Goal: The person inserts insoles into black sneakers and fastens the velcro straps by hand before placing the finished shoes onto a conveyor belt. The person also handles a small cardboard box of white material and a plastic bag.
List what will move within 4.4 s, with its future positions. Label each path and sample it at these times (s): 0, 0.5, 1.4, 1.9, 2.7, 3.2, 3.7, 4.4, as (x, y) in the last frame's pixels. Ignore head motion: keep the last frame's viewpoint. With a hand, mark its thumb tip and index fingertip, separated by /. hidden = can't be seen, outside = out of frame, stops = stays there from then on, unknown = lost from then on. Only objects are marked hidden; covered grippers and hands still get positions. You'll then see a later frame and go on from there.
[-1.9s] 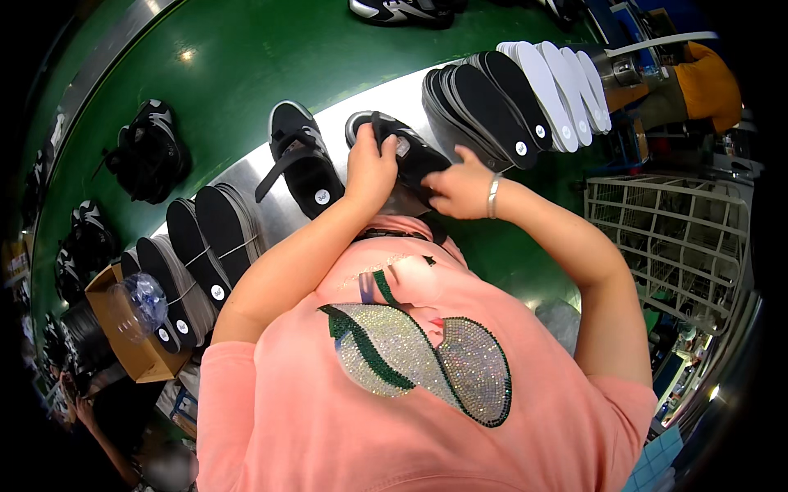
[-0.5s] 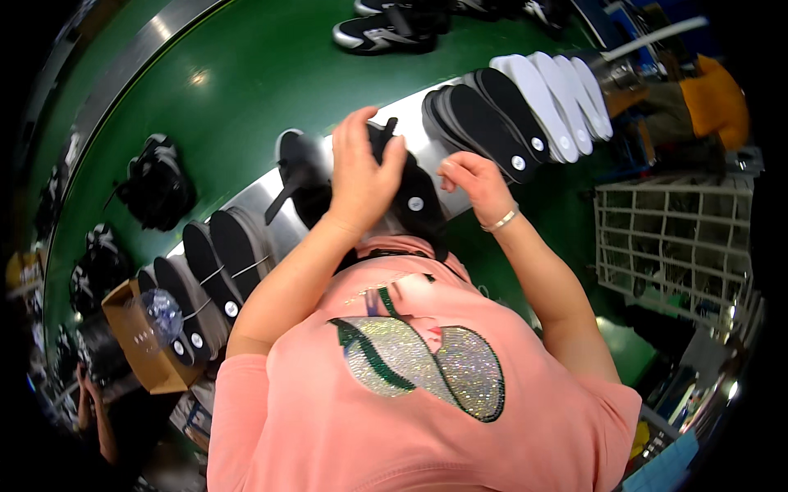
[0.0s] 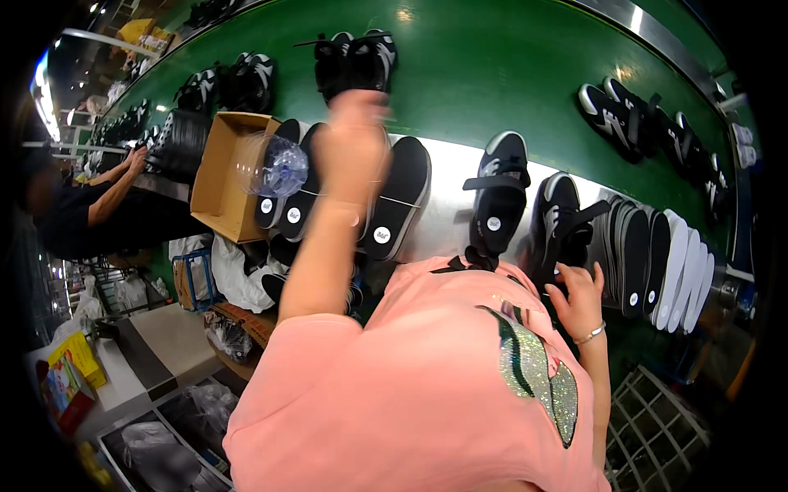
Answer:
black sneaker with velcro strap: (557, 228) (554, 216) (486, 85) stops
black sneaker with velcro strap: (612, 121) (612, 121) (612, 121) (594, 114) (549, 177) (542, 192) stops
black sneaker with velcro strap: (640, 113) (640, 113) (640, 113) (619, 100) (589, 201) stops
black insole with round sticker: (635, 261) (635, 261) (635, 261) (635, 261) (635, 261) (635, 261) (654, 240) (555, 222)
left hand: (367, 114)/(376, 102) (493, 196)/(484, 163) (495, 107)/(485, 76) (508, 203)/(513, 182) (554, 205)/(559, 185) (549, 164)/(554, 162) (548, 168)/(550, 165) (547, 175)/(550, 171)
right hand: (552, 288)/(561, 266) (537, 268)/(545, 259) (612, 168)/(617, 152) (622, 153)/(627, 145) (566, 259)/(577, 241) (619, 269)/(643, 251) (636, 259)/(653, 251) (565, 250)/(565, 243)

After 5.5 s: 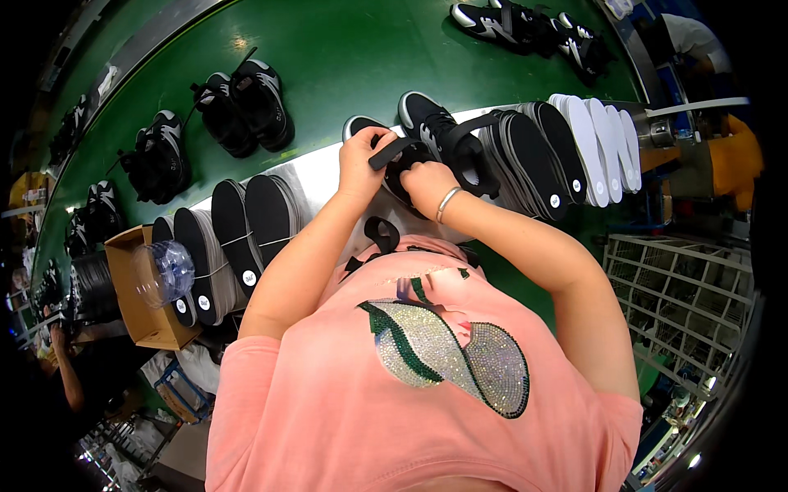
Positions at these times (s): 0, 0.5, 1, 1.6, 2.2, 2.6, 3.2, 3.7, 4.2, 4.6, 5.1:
black sneaker with velcro strap: (392, 162) (388, 165) (395, 166) (391, 170) (389, 172) (389, 166) (381, 161) (366, 165) stops
black insole with round sticker: (406, 172) (410, 175) (415, 178) (388, 187) (361, 196) stops
black insole with round sticker: (561, 149) (561, 149) (561, 149) (561, 149) (561, 149) (561, 149) (561, 149) (561, 149) (561, 149) (557, 133) (534, 156)
left hand: (393, 134)/(389, 137) (391, 134)/(387, 136) (390, 136)/(386, 138) (391, 143)/(394, 148) (364, 128)/(369, 133) (354, 174)/(356, 170) (215, 198)/(206, 187) (383, 202)/(374, 189) (243, 201)/(217, 192) (181, 265)/(168, 255) (473, 166)/(451, 121)
right hand: (415, 189)/(413, 186) (413, 194)/(411, 185) (438, 216)/(436, 217) (401, 162)/(399, 168) (425, 176)/(425, 187) (421, 200)/(418, 191) (401, 228)/(405, 213) (480, 194)/(484, 185) (564, 158)/(573, 147) (554, 152)/(566, 140) (522, 168)/(527, 158)

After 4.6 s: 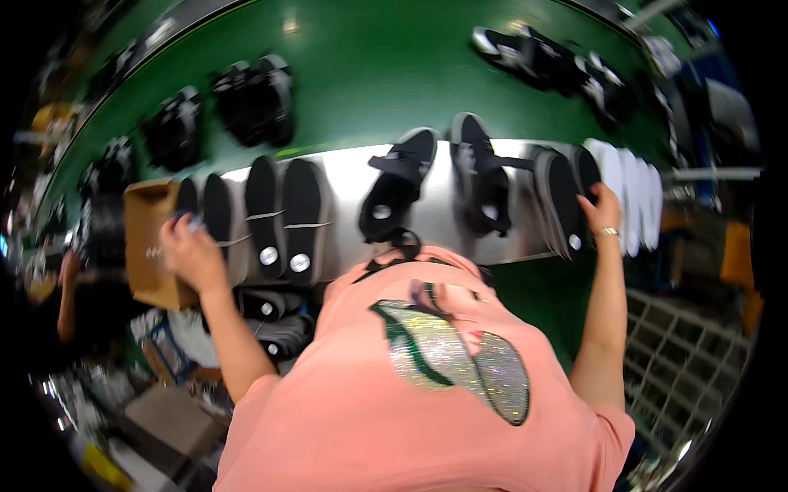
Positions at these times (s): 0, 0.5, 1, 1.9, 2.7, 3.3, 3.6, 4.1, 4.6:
black sneaker with velcro strap: (480, 173) (480, 173) (480, 173) (488, 184) (486, 184) (487, 185) (489, 188) stops
black insole with round sticker: (589, 182) (561, 202) (544, 222) (502, 210) (491, 207) (494, 209) (495, 210) (496, 213) (485, 214)
left hand: (198, 229)/(187, 216) (507, 198)/(493, 150) (534, 198)/(523, 165) (493, 165)/(480, 164) (496, 167)/(485, 166) (495, 166)/(485, 163) (492, 168)/(482, 162) (488, 173)/(479, 167) (497, 167)/(494, 172)
right hand: (581, 199)/(595, 190) (550, 209)/(556, 201) (534, 225)/(533, 230) (505, 230)/(516, 219) (496, 216)/(495, 217) (505, 227)/(503, 224) (497, 243)/(503, 234) (504, 249)/(504, 243) (507, 193)/(496, 196)

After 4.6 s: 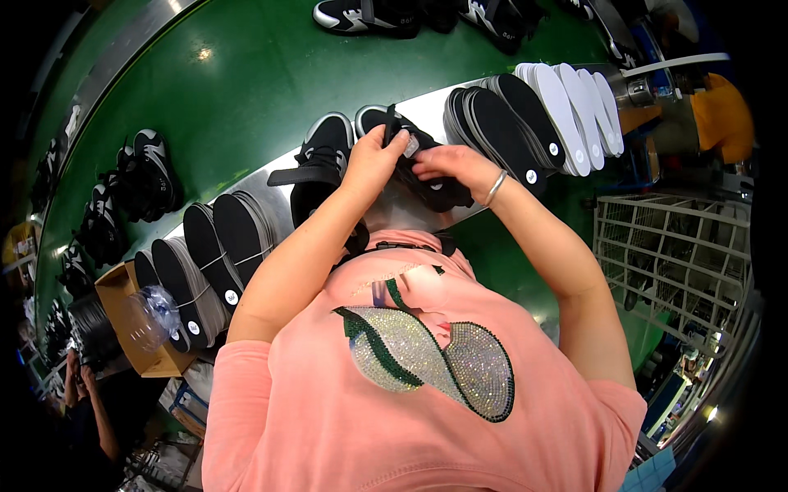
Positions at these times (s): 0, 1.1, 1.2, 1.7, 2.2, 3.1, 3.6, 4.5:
black sneaker with velcro strap: (321, 172) (321, 172) (321, 172) (321, 174) (225, 109) stops
black sneaker with velcro strap: (412, 156) (408, 155) (408, 155) (399, 155) (277, 96) (255, 94) stops
black sneaker with velcro strap: (364, 18) (364, 18) (364, 18) (364, 18) (364, 18) (349, 46) (362, 130) (388, 148)
black sneaker with velcro strap: (427, 11) (427, 11) (427, 11) (427, 11) (427, 11) (412, 24) (424, 123) (424, 123)
left hand: (404, 132)/(406, 137) (115, 285)/(109, 279) (121, 321)/(112, 323) (386, 198)/(342, 147) (251, 110)/(220, 79) (330, 143)/(316, 131) (361, 154)/(335, 121) (364, 152)/(364, 138)
right hand: (424, 156)/(416, 161) (458, 163)/(456, 143) (451, 171)/(446, 150) (421, 193)/(419, 168) (393, 144)/(390, 125) (376, 74)/(386, 68) (413, 189)/(404, 156) (497, 150)/(511, 135)

